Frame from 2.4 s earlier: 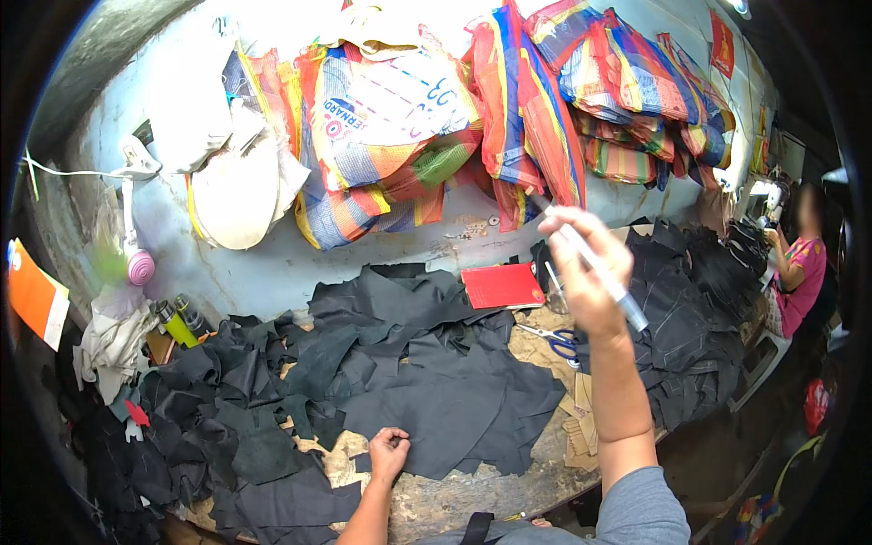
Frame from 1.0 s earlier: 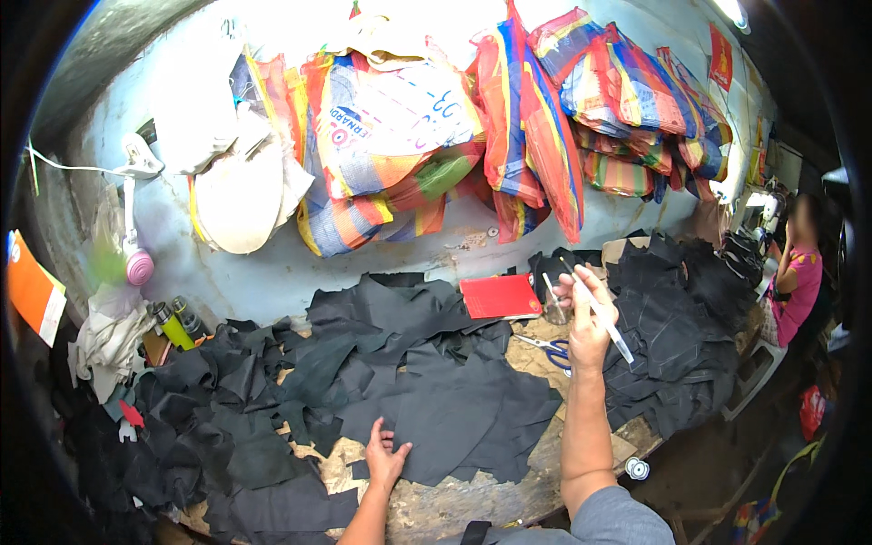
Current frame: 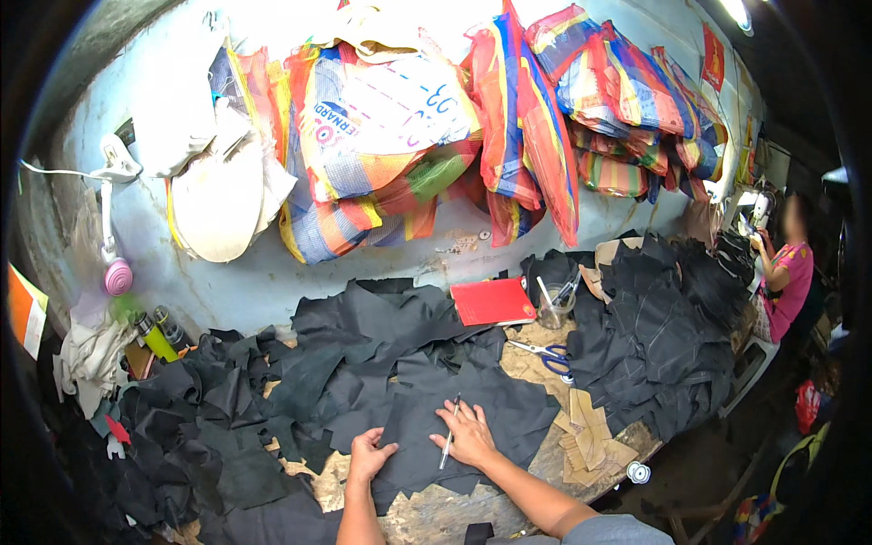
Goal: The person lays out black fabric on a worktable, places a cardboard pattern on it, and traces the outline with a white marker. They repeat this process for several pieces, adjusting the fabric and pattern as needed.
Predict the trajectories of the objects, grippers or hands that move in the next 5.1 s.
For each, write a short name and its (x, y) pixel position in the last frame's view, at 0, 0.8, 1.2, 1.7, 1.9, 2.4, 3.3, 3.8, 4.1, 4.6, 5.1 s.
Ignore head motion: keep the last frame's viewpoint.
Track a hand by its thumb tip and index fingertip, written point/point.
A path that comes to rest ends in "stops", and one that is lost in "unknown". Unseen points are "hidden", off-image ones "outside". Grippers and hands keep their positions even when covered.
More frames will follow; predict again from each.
white marker pen: (448, 436) (479, 408) (486, 410) (488, 408) (486, 413) (492, 410) (498, 409) (497, 403) (487, 409) (482, 410) (501, 400)
small black fabric piece: (425, 433) (431, 436) (432, 434) (431, 431) (429, 428) (432, 425) (425, 415) (418, 421) (396, 424) (282, 367) (256, 400)
stack of black fabric pieces: (515, 416) (515, 416) (515, 416) (515, 416) (515, 416) (515, 416) (515, 416) (515, 416) (515, 416) (515, 416) (459, 418)
left hand: (398, 447)/(390, 428) (393, 442)/(389, 429) (393, 450)/(389, 434) (388, 447)/(381, 429) (391, 447)/(383, 429) (375, 436)/(370, 428) (365, 431)/(362, 423) (347, 433)/(348, 426) (312, 437)/(311, 428) (223, 334)/(221, 329) (340, 452)/(346, 457)
right hand: (433, 438)/(441, 411) (475, 404)/(491, 380) (481, 398)/(485, 390) (481, 394)/(487, 384) (478, 398)/(487, 383) (488, 389)/(491, 382) (492, 383)/(497, 377) (489, 385)/(493, 378) (481, 399)/(494, 381) (482, 396)/(487, 389) (488, 396)/(514, 374)

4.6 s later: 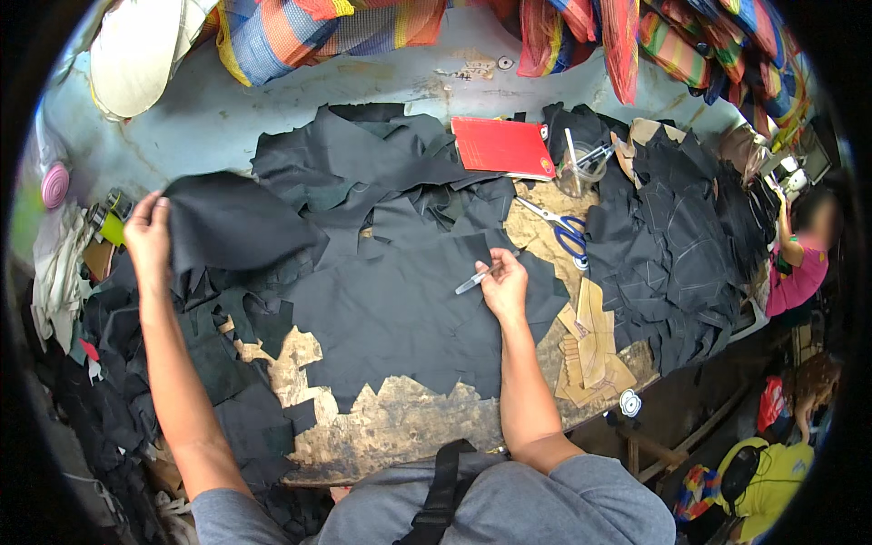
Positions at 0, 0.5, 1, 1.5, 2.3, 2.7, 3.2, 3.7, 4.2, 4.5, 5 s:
white marker pen: (474, 281) (499, 273) (484, 335) (492, 212) (452, 312) (454, 316) (453, 313) (388, 296) (443, 241) (423, 235) (381, 280)
small black fabric piece: (238, 225) (211, 271) stops
stack of black fabric pieces: (409, 316) (416, 309) (408, 327) (364, 223) (376, 227) (381, 227) (382, 228) (375, 222) (375, 231) (364, 229) (365, 215)
left hand: (161, 202)/(162, 195) (300, 330)/(310, 332) (363, 333)/(354, 316) (296, 260)/(257, 269) (356, 296)/(359, 251) (418, 280)/(391, 233) (376, 255)/(367, 243) (388, 266)/(378, 243) (334, 263)/(332, 253) (360, 267)/(347, 255) (317, 272)/(327, 260)
right hand: (476, 262)/(483, 255) (484, 267)/(518, 243) (470, 332)/(483, 309) (464, 196)/(514, 141) (438, 292)/(450, 267) (442, 294)/(447, 272) (443, 293)/(445, 269) (388, 267)/(383, 257) (436, 234)/(451, 208) (416, 222)/(425, 221) (371, 244)/(388, 225)

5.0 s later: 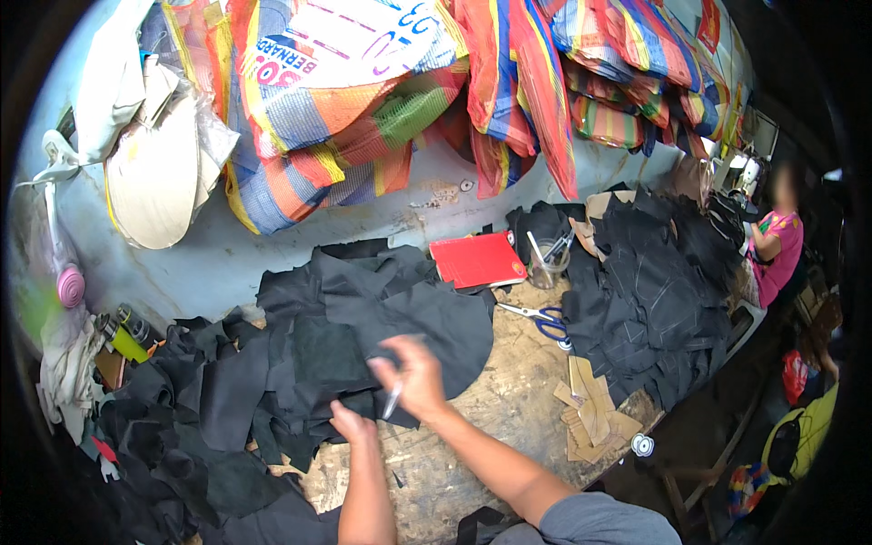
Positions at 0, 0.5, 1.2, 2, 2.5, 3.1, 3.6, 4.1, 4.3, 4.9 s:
white marker pen: (394, 395) (474, 370) (472, 372) (464, 368) (445, 381) (397, 411) (384, 411) (419, 399) (427, 385) (403, 379)
left hand: (331, 394)/(337, 383) (305, 400)/(322, 381) (297, 392)/(316, 370) (440, 406)/(405, 359) (422, 401)/(403, 367) (422, 385)/(401, 362) (430, 383)/(406, 371) (434, 376)/(411, 353) stops
right hand: (381, 366)/(393, 348) (469, 358)/(489, 335) (475, 348)/(479, 340) (434, 363)/(453, 341) (431, 368)/(441, 343) (382, 416)/(380, 379) (381, 408)/(376, 382) (387, 399)/(395, 356) (397, 376)/(403, 346) (387, 360)/(405, 345)

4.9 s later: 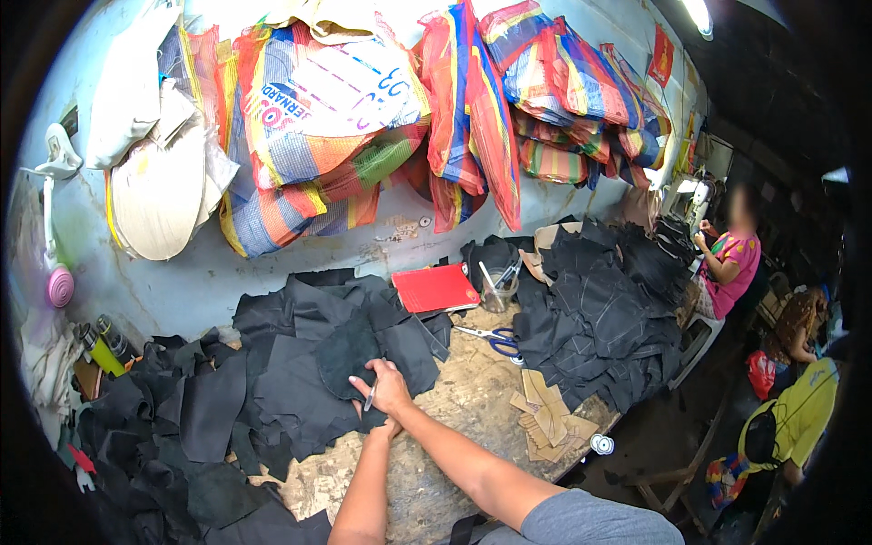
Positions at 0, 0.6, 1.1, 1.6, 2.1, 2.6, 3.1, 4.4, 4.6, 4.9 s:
white marker pen: (371, 395) (397, 410) (385, 407) (349, 410) (386, 363) (347, 423) (413, 410) (428, 397) (428, 394) (455, 396)
stack of black fabric pieces: (338, 368) (338, 360) (338, 363) (345, 373) (344, 366) (339, 366) (365, 353) (408, 347) (417, 338) (355, 341)
left hand: (403, 398)/(380, 373) (403, 412)/(382, 376) (358, 395)/(380, 386) (358, 395)/(368, 386) (376, 404)/(363, 392) (360, 398)/(351, 390) (376, 388)/(362, 387) (287, 324)/(295, 326) (345, 377)/(347, 345) (312, 355)/(302, 328)
right hand: (356, 377)/(371, 364) (367, 407)/(368, 380) (361, 405)/(371, 363) (333, 386)/(333, 367) (355, 352)/(350, 355) (321, 409)/(322, 379) (404, 379)/(413, 373) (433, 372)/(438, 369) (434, 369)/(439, 370) (447, 359)/(449, 354)

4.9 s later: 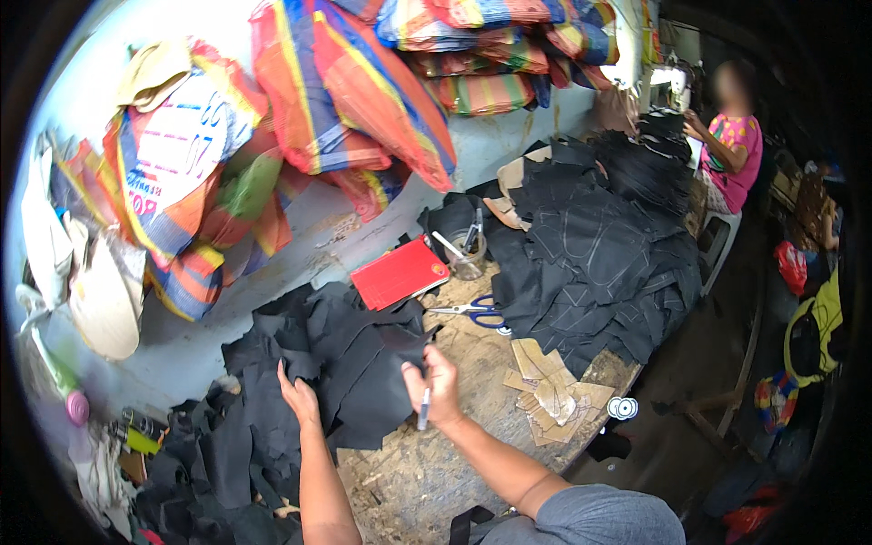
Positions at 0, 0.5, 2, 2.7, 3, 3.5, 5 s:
white marker pen: (425, 402) (440, 432) (490, 407) (516, 405) (509, 395) (420, 518) (550, 395)
large rounded black fabric piece: (371, 375) (398, 382) (346, 441) (304, 447) (306, 445) (415, 455) (415, 465)
left hand: (298, 381)/(282, 358) (394, 428)/(391, 409) (288, 514)/(261, 495) (211, 537)/(193, 511) (226, 544)/(218, 526) (388, 514)/(361, 495) (363, 510)/(318, 504)
right hand: (405, 364)/(407, 358) (342, 361)/(343, 336) (440, 371)/(443, 365) (425, 352)/(420, 341) (418, 350)/(410, 341) (417, 507)/(399, 492) (533, 407)/(571, 370)

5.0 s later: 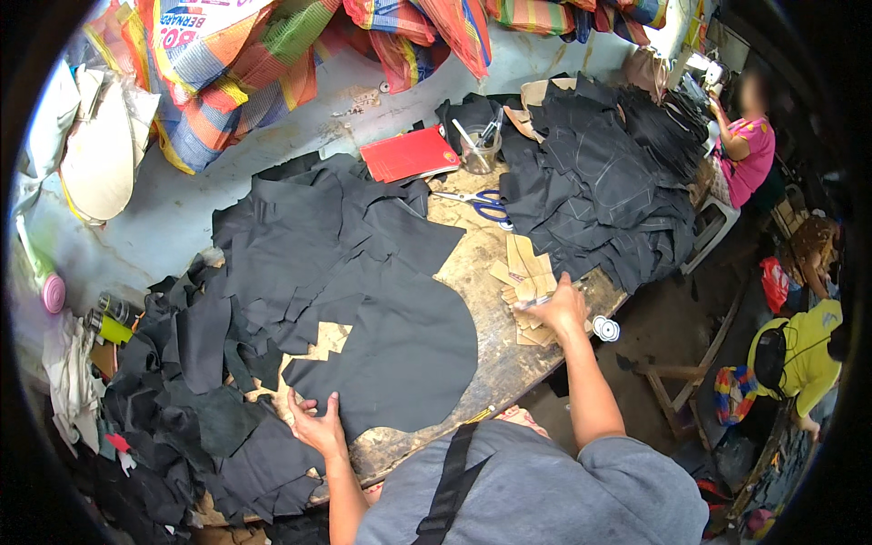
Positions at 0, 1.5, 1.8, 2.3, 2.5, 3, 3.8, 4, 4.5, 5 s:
white marker pen: (538, 301) (529, 313) (514, 249) (485, 254) (514, 250) (518, 212) (555, 207) (574, 204) (489, 302) (445, 347)
large rounded black fabric piece: (395, 352) (396, 347) (400, 350) (403, 352) (402, 354) (390, 361) (340, 340) (341, 350) (362, 369) (363, 365)
bunch of cardboard patterns: (531, 283) (524, 312) (504, 247) (473, 227) (473, 230) (461, 248) stops
single tan cardboard pattern: hidden hidden hidden hidden hidden (507, 245) (452, 247) (467, 243) (472, 236) (402, 398)
left hand: (336, 398)/(290, 388) (339, 398)/(305, 388) (339, 398)/(309, 389) (334, 404)/(299, 391) (327, 406)/(289, 385) (311, 410)/(304, 380) (216, 439)/(181, 385) (207, 443)/(169, 383) (261, 410)/(232, 376) (419, 447)/(416, 438)
right hand: (521, 309)/(561, 282) (520, 327)/(550, 303) (522, 268)/(536, 247) (477, 255)/(490, 235) (509, 251)/(513, 230) (492, 230)/(498, 229) (480, 212)/(469, 211) (497, 205)/(480, 206) (492, 221)/(487, 210) (432, 343)/(423, 321)

